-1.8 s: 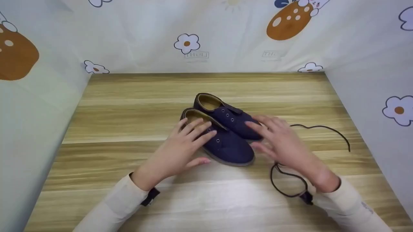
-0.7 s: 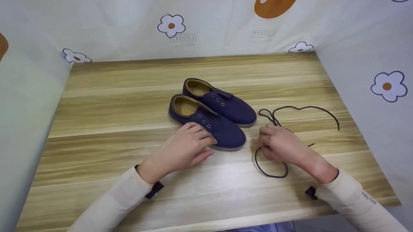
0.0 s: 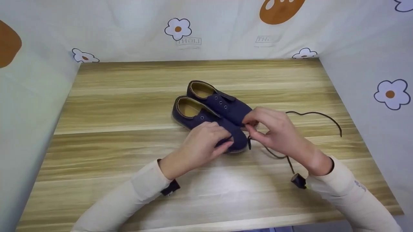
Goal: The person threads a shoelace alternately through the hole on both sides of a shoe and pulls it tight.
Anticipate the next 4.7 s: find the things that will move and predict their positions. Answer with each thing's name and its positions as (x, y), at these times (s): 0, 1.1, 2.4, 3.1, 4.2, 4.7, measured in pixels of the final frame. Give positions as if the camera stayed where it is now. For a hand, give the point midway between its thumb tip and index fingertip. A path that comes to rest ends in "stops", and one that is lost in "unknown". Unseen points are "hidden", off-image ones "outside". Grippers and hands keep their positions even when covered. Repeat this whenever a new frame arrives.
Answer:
black shoelace: (268, 150) (257, 105) (195, 158) (191, 157) (202, 156) (202, 155)
left hand: (229, 142) (153, 114) (172, 128) (147, 154) (199, 136) (202, 136)
right hand: (243, 126) (272, 106) (198, 121) (200, 133) (216, 130) (213, 130)

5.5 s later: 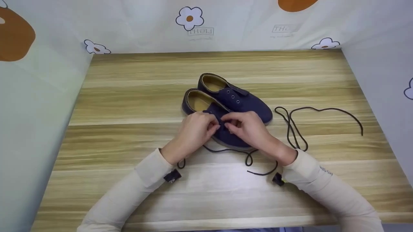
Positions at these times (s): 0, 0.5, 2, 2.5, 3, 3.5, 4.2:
left hand: (216, 127) (215, 127) (216, 117) (223, 113) (211, 120) (220, 125) (219, 121)
right hand: (221, 124) (219, 125) (244, 89) (227, 112) (225, 114) (228, 110) (228, 110)

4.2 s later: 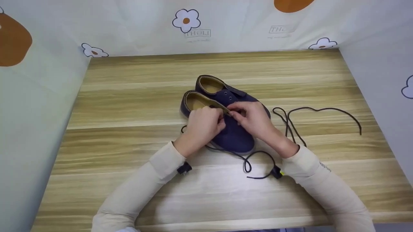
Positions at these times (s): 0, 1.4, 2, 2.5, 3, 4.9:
black shoelace: (213, 148) (210, 150) (211, 149) (211, 149) (209, 149) (258, 90)
left hand: (217, 123) (216, 125) (217, 124) (223, 117) (215, 117) (218, 136)
right hand: (226, 112) (226, 113) (225, 113) (228, 113) (262, 88) (322, 14)

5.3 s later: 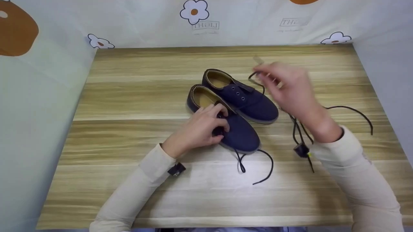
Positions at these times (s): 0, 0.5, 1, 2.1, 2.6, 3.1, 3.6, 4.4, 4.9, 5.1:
black shoelace: (263, 90) (261, 92) (251, 84) (237, 160) stops
navy blue shoe: (228, 122) (228, 122) (226, 119) (224, 121) (223, 122) (224, 123) (223, 125) (221, 125) (217, 126) (216, 126)
left hand: (223, 135) (225, 136) (231, 147) (211, 120) (215, 117) (214, 112) stops
right hand: (255, 72) (250, 67) outside (222, 107) (226, 103) (219, 113) (218, 115) (214, 119) (212, 120) (210, 122)

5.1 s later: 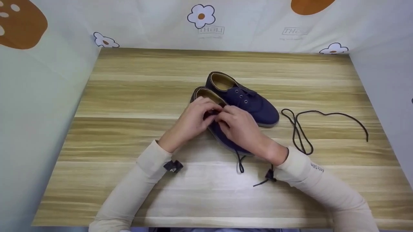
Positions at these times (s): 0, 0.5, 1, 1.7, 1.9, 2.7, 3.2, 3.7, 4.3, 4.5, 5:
black shoelace: (239, 159) (239, 159) (221, 122) (224, 121) stops
navy blue shoe: (219, 127) (225, 125) (225, 126) (227, 124) stops
left hand: (217, 115) (215, 118) (213, 119) (214, 119) (215, 120) (217, 120) (218, 117) (218, 118) (237, 155) (258, 179) (259, 183)
right hand: (214, 122) (221, 115) (217, 120) (232, 65) (245, 31) outside (219, 61) (204, 76) (212, 92) (214, 93) (218, 95)

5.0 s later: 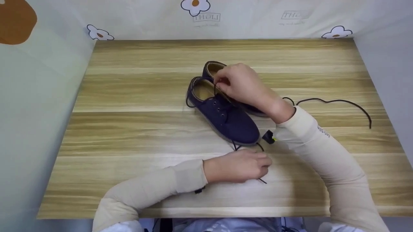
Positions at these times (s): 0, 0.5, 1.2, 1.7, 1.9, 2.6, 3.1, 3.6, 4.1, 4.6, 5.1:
left hand: (257, 173) (203, 70) (220, 97) (222, 98) (224, 97) (229, 99) (228, 103) (224, 96) (223, 97) (180, 69) (176, 72)
right hand: (213, 85) (222, 93) (224, 106) (227, 106) (226, 106) (227, 104) (228, 103) (229, 103) (227, 98) stops

